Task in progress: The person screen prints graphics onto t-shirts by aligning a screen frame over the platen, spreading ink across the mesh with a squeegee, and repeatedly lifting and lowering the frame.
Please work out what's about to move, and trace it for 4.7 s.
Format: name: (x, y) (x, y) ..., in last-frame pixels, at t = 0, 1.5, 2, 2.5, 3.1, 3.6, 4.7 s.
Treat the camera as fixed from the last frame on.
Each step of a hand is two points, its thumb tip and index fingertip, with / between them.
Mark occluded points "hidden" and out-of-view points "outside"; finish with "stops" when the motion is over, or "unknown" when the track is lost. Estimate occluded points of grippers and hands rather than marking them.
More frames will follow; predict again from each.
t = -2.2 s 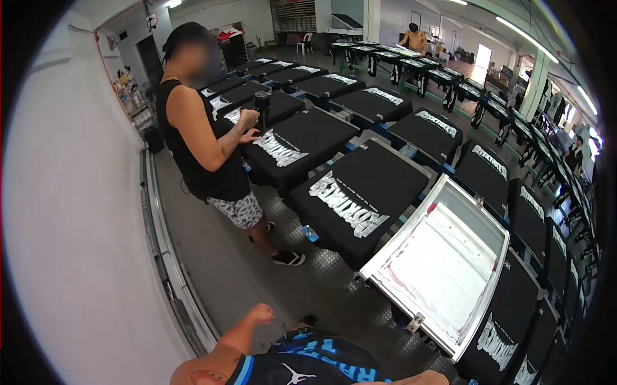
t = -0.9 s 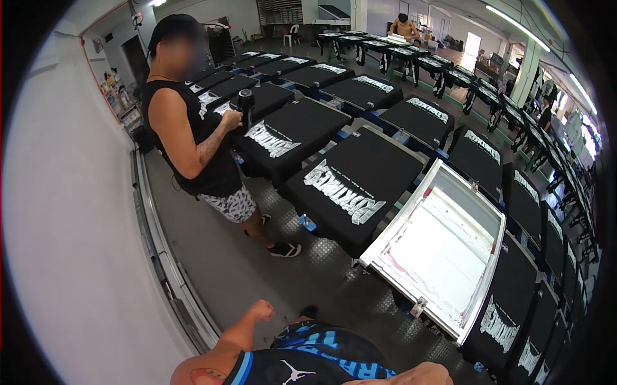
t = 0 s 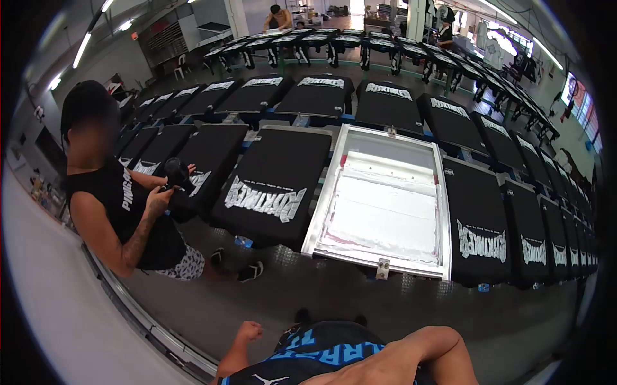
right hand: outside outside (360, 375)/(351, 377) outside outside outside outside

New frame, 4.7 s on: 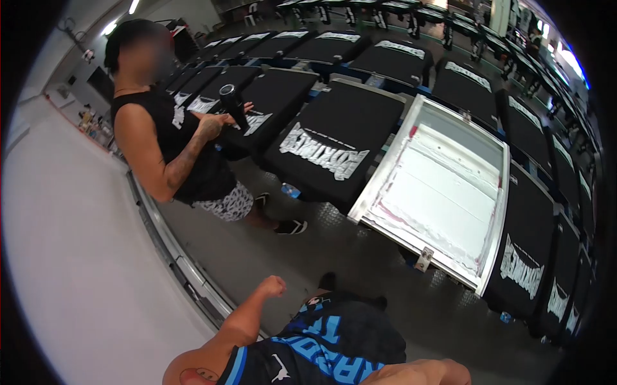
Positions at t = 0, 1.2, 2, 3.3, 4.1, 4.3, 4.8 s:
left hand: (285, 290)/(285, 288) (289, 276)/(290, 274) (298, 270)/(299, 269) (296, 274)/(296, 272) (272, 279)/(273, 280) (281, 270)/(281, 271) (279, 289)/(279, 289)
right hand: outside outside/(317, 343) (422, 278)/(423, 277) (425, 262)/(421, 264) stops

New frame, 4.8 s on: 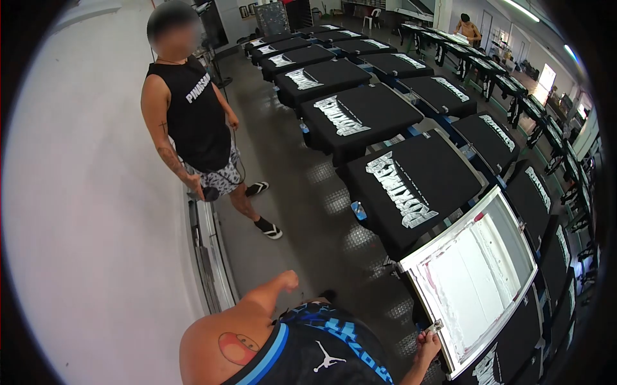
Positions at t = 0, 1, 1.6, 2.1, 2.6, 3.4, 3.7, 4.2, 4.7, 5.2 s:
left hand: (295, 288)/(294, 287) (323, 293)/(322, 289) (325, 290)/(324, 289) (317, 283)/(317, 281) (320, 280)/(320, 277) (330, 302)/(328, 298) (327, 305)/(325, 303) (316, 308)/(316, 304) (268, 315)/(268, 314) (277, 313)/(279, 310)
right hand: (432, 331)/(427, 331) (430, 329)/(423, 328) outside unknown

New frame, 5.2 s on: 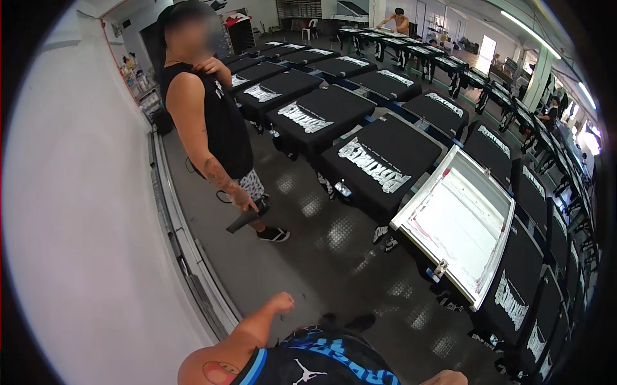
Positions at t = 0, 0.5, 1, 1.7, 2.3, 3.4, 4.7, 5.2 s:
left hand: (292, 307)/(292, 305) (288, 318)/(286, 318) (499, 373)/(523, 343) unknown

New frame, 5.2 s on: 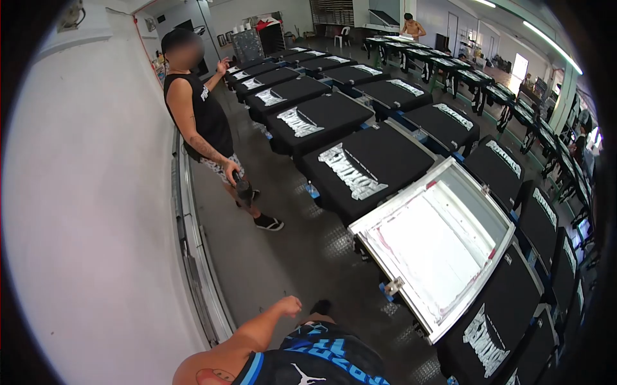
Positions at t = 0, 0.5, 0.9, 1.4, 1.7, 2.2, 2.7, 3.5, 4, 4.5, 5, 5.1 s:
long metal squeegee: (464, 216) (464, 216) (464, 216) (464, 216) (464, 216) (464, 216) (464, 216) (464, 216) (468, 217) (445, 238) (420, 259) (430, 249)

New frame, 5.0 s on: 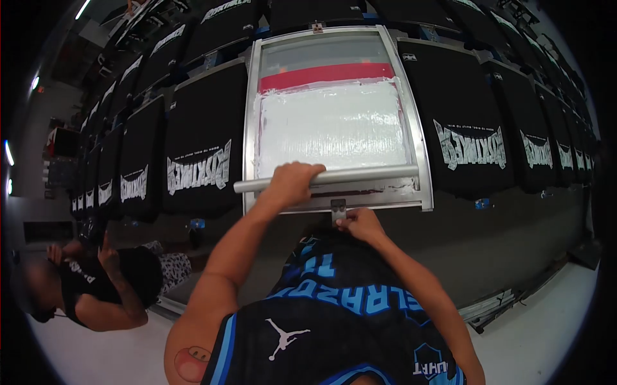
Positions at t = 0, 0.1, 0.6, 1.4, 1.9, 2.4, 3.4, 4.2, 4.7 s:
long metal squeegee: (328, 177) (325, 156) (329, 147) (328, 184) (325, 106) (331, 150) (319, 96) (319, 91) (317, 86)
left hand: (307, 183)/(323, 170) (302, 158)/(321, 146) (314, 144)/(325, 136) (293, 191)/(302, 177) (268, 116)/(266, 115) (271, 151)/(271, 151) (269, 108)/(270, 87) (271, 107)/(275, 98) (312, 94)/(311, 81)
right hand: (339, 223)/(340, 222) (339, 223)/(339, 222) (339, 222)/(339, 223) (398, 182)/(398, 169) (390, 110)/(389, 103) (403, 143)/(398, 137) (392, 102)/(393, 89) (390, 102)/(389, 89) (369, 171)/(371, 171)

